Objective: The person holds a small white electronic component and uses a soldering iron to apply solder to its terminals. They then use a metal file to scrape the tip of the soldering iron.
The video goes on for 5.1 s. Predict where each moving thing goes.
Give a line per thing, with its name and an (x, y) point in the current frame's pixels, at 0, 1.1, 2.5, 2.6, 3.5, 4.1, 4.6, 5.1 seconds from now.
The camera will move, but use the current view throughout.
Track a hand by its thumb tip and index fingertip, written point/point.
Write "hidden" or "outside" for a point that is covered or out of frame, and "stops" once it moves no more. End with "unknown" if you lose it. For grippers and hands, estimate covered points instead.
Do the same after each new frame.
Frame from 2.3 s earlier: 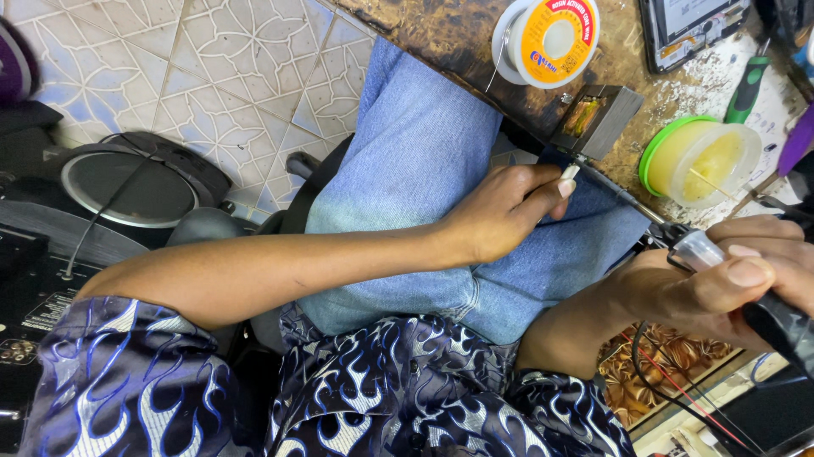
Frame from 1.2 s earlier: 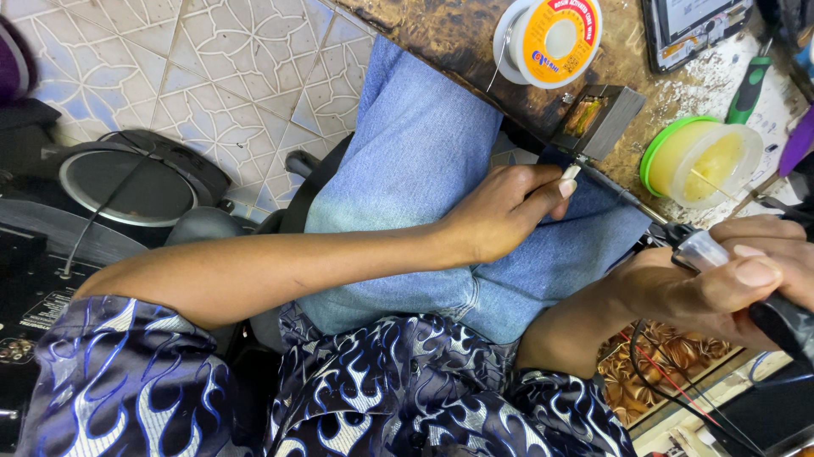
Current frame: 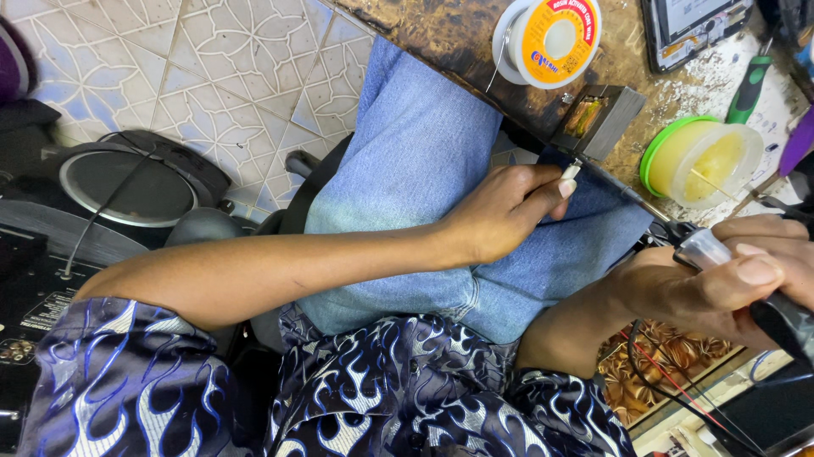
soldering iron: (703, 250) (706, 249) (766, 269) (760, 264) (742, 231) (730, 232) (750, 226) (734, 230)
small green circuit board with white plug: (572, 171) (573, 171) (585, 171) (589, 173) stops
left hand: (570, 185)/(553, 216) (572, 185)/(557, 218) (588, 182)/(566, 219) (594, 183)/(569, 220) (597, 180)/(577, 218) stops
right hand: (767, 273)/(781, 288) (774, 272)/(776, 281) outside/(781, 283) outside/(772, 268) (744, 221)/(810, 233) (749, 233)/(793, 233) (749, 219)/outside (787, 236)/(757, 231)

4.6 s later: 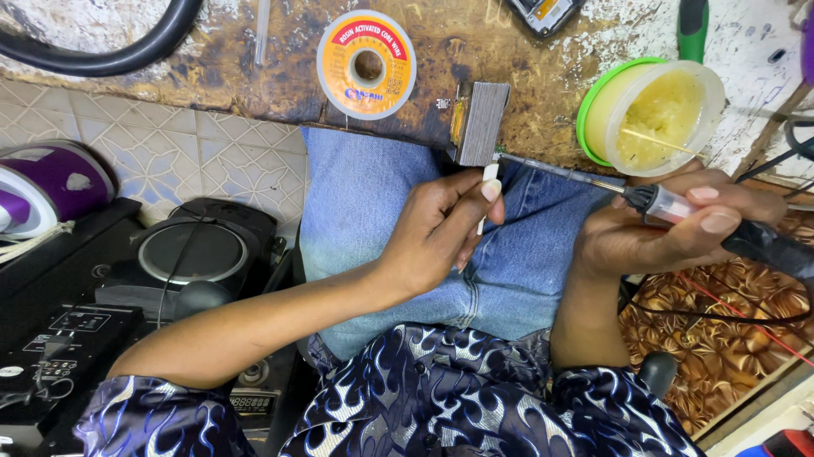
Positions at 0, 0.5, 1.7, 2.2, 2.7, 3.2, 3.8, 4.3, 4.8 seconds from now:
right hand: (691, 186)/(725, 210) (724, 207)/(706, 198) (713, 202)/(723, 209) (725, 205)/(716, 190) (724, 210)/(726, 194) (731, 205)/(702, 202) (733, 211)/(707, 198) (727, 211)/(703, 197) (712, 206)/(734, 203)

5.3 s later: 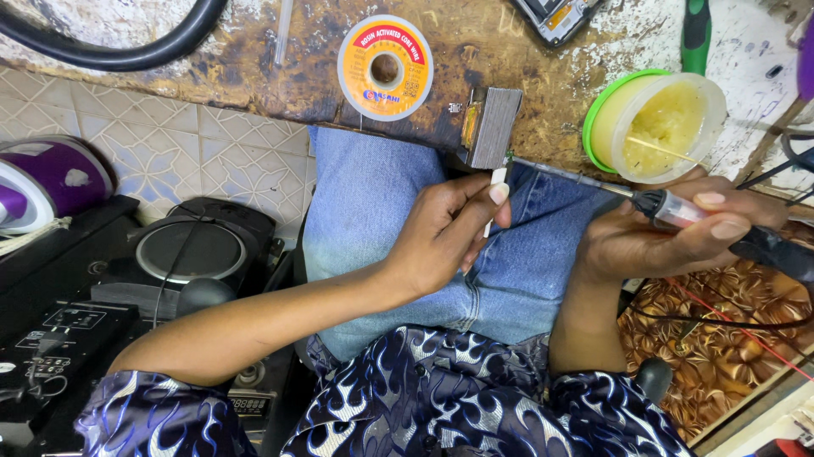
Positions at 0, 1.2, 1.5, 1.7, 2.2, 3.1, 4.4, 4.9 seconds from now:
soldering iron: (678, 212) (681, 215) (678, 214) (687, 216) (674, 250) (633, 240) (573, 144) (530, 75)
small green circuit board with white plug: (500, 174) (501, 172) (501, 172) (500, 173) (493, 181) (480, 183) stops
small gray metal transformer: (492, 128) (492, 128) (492, 128) (492, 128) (492, 128) (492, 128) (492, 128) (468, 102)
left hand: (502, 188)/(501, 228) (510, 187)/(503, 226) (508, 185)/(501, 227) (507, 188)/(500, 229) (494, 195)/(479, 233) (484, 202)/(463, 230) (479, 206)/(468, 223) (485, 204)/(446, 226)
right hand: (725, 218)/(736, 197) (741, 221)/(712, 208) (737, 217)/(711, 207) (746, 228)/(717, 215) (714, 249)/(726, 244) (585, 241)/(618, 227) (471, 206)/(529, 159) (447, 143)/(482, 98)

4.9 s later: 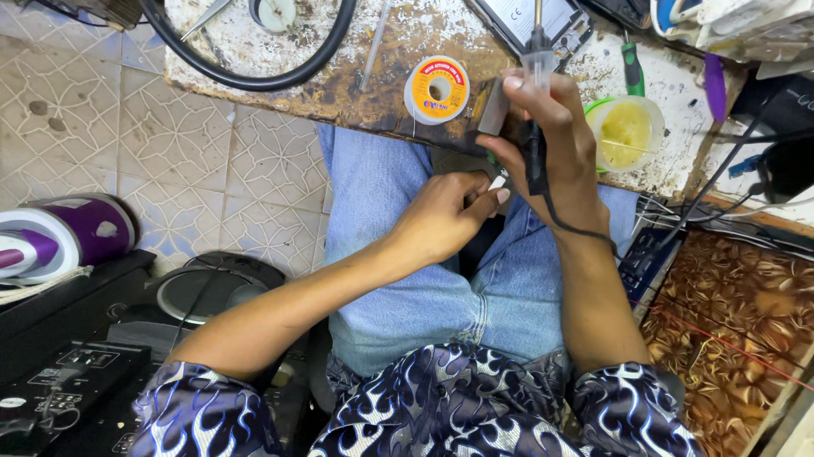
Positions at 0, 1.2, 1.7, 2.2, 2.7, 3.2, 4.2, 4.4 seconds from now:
soldering iron: (538, 76) (701, 195) (696, 199) (691, 223) (694, 214) (685, 199) (644, 234) (646, 226)
small green circuit board with white plug: (499, 179) (501, 155) (514, 152) (525, 142) (522, 135) (510, 165) stops
small gray metal transformer: (492, 109) (496, 85) stops
left hand: (504, 194)/(473, 214) (499, 170)/(469, 180) (510, 164)/(480, 174) (533, 153)/(487, 157) (516, 149)/(502, 133) (497, 182)/(494, 166) (496, 179)/(502, 159) (494, 178)/(503, 161)
right hand: (481, 133)/(510, 87) (741, 214)/(703, 188) (739, 220)/(701, 193) (711, 244)/(706, 226) (720, 232)/(698, 212) (734, 205)/(698, 198) (640, 229)/(681, 237) (620, 234)/(682, 229)

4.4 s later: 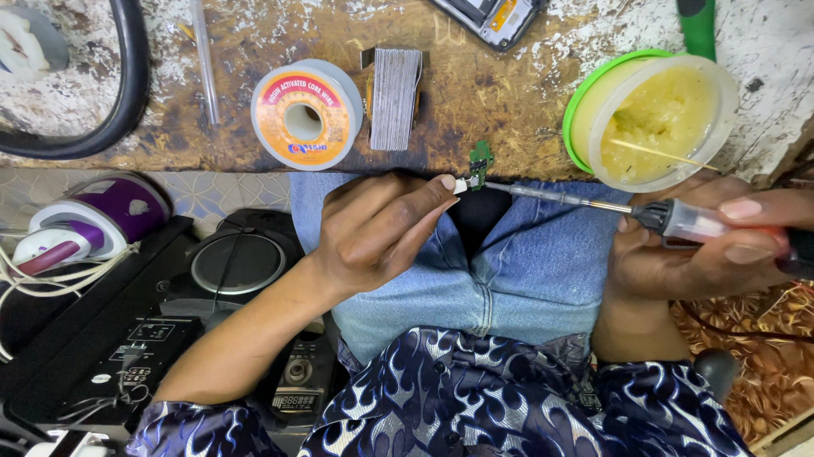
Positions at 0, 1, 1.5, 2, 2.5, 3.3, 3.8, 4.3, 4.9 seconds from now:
soldering iron: (692, 222) (680, 226) (681, 222) (681, 224) (676, 228) (713, 256) (730, 256) (686, 264) (662, 260)
left hand: (441, 205)/(449, 182) (446, 203)/(449, 181) (445, 202)/(451, 180) (445, 203)/(451, 181) (443, 203)/(448, 181) (448, 201)/(437, 188) (459, 218)/(442, 204) (449, 205)/(457, 193) (448, 205)/(455, 191)
right hand: (654, 224)/(747, 238) (712, 209)/(729, 237) (711, 210)/(727, 240) (722, 217)/(745, 214) (726, 243)/(729, 223) (740, 246)/(751, 263) (783, 303)/(723, 252) (758, 267)/(705, 284) (732, 300)/(675, 266)

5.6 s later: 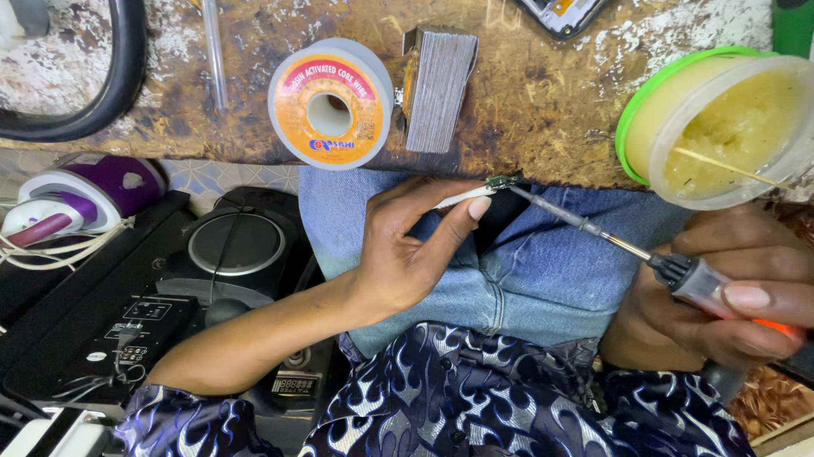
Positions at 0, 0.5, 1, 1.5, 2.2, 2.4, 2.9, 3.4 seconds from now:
soldering iron: (705, 287) (694, 293) (697, 295) (694, 297) (790, 392) outside (677, 426) outside
small green circuit board with white plug: (486, 189) (483, 190) (484, 190) (482, 191) (501, 157) (512, 126) (480, 102) (485, 116)
left hand: (480, 208)/(486, 189) (477, 207)/(483, 190) (478, 207)/(484, 192) (476, 207)/(483, 191) (486, 194)/(474, 191) (495, 158)/(465, 148) (466, 135)/(453, 115) (509, 241)/(453, 223)
right hand: (778, 327)/(711, 287) (764, 334)/(731, 297) (769, 347)/(709, 296) (760, 349)/(744, 295) outside/(809, 396) outside (640, 442)/(674, 425) outside

